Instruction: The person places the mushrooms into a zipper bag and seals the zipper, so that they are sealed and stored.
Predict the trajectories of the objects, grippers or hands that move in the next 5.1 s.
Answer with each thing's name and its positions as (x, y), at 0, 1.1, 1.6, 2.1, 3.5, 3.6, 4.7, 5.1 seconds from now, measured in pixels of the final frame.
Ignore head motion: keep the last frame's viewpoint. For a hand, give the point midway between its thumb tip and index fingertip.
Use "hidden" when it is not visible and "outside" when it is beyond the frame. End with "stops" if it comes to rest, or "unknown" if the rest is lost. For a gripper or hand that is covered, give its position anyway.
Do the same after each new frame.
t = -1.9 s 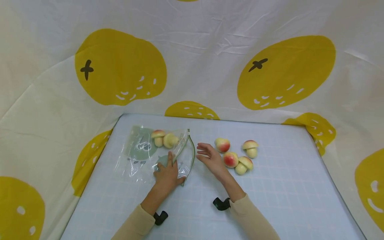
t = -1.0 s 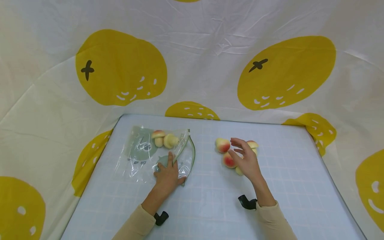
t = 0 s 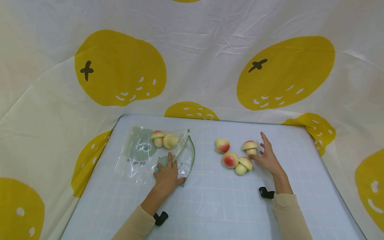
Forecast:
cream toy mushroom with red-tinted cap: (250, 148) (251, 148) (252, 145) (249, 141) (213, 145) (210, 145) (189, 155) (187, 154)
right hand: (257, 145) (252, 149) (254, 146) (252, 143) (215, 147) (211, 148) (188, 157) (186, 155)

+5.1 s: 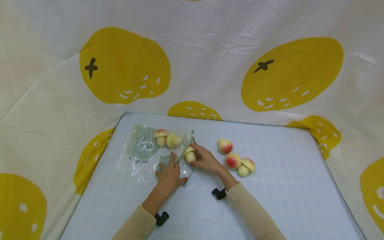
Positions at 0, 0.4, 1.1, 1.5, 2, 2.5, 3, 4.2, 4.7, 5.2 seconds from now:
cream toy mushroom with red-tinted cap: (161, 137) (161, 137) (158, 137) (153, 137) (150, 137) (141, 138) stops
cream toy mushroom with red-tinted cap: (173, 140) (173, 140) (170, 138) (166, 138) (162, 137) (153, 138) stops
cream toy mushroom with red-tinted cap: (190, 154) (188, 149) (182, 145) (178, 144) (173, 142) (167, 139) stops
right hand: (189, 154) (192, 153) (188, 151) (187, 149) (186, 148) (179, 144) (179, 145) (207, 148) (224, 148) (239, 146)

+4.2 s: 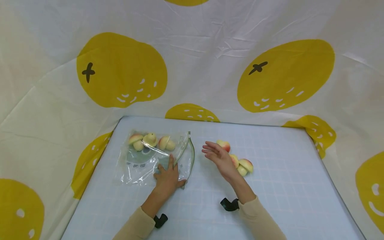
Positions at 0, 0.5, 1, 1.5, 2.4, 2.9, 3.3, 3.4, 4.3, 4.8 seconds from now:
cream toy mushroom with red-tinted cap: (245, 167) (245, 167) (245, 167) (245, 167) (245, 167) (243, 167) (243, 167) (243, 167) (247, 167) (245, 159)
right hand: (205, 150) (221, 149) (237, 147) (244, 154) (246, 163) (246, 164) (246, 164) (246, 164) (251, 164) (249, 157)

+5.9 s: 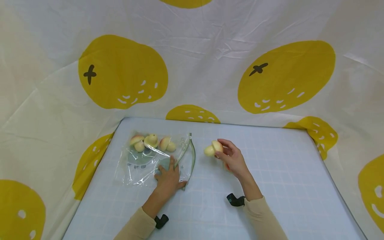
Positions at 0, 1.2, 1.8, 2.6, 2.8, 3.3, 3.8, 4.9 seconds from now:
cream toy mushroom with red-tinted cap: (138, 143) (138, 143) (138, 143) (136, 142) (134, 142) (132, 144) (129, 147) (132, 146)
cream toy mushroom with red-tinted cap: (151, 141) (151, 141) (151, 141) (149, 141) (147, 142) (146, 145) (142, 148) (143, 149)
cream toy mushroom with red-tinted cap: (167, 145) (167, 145) (167, 145) (163, 142) (161, 142) (159, 143) stops
cream toy mushroom with red-tinted cap: (214, 149) (190, 158) (185, 154) (179, 146) (178, 145) (173, 142) stops
right hand: (216, 148) (190, 155) (188, 154) (186, 152) (186, 151) (179, 150) (176, 150) (189, 152)

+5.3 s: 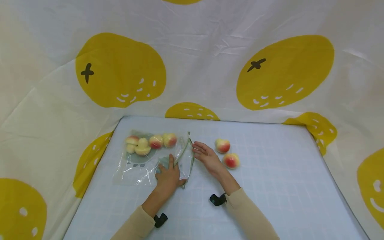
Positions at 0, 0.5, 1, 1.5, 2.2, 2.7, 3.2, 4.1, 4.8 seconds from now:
cream toy mushroom with red-tinted cap: (231, 161) (231, 161) (231, 161) (231, 161) (231, 161) (230, 160) (230, 160) (226, 159) (209, 157)
right hand: (195, 150) (207, 148) (224, 145) (234, 147) (234, 155) (232, 157) (232, 158) (229, 159) (212, 158)

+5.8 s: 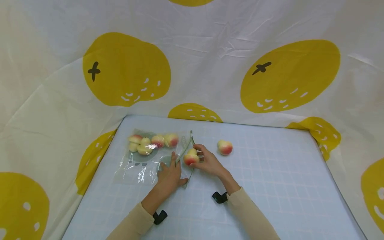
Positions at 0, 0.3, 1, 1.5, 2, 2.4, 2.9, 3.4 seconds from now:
cream toy mushroom with red-tinted cap: (158, 141) (158, 141) (158, 141) (158, 141) (150, 139) stops
cream toy mushroom with red-tinted cap: (171, 140) (171, 140) (171, 140) (171, 140) (163, 139) stops
cream toy mushroom with red-tinted cap: (191, 157) (190, 157) (181, 153) (174, 151) (164, 153) stops
right hand: (191, 156) (189, 155) (190, 152) (183, 151) (175, 152) (181, 151) (194, 153) (210, 152)

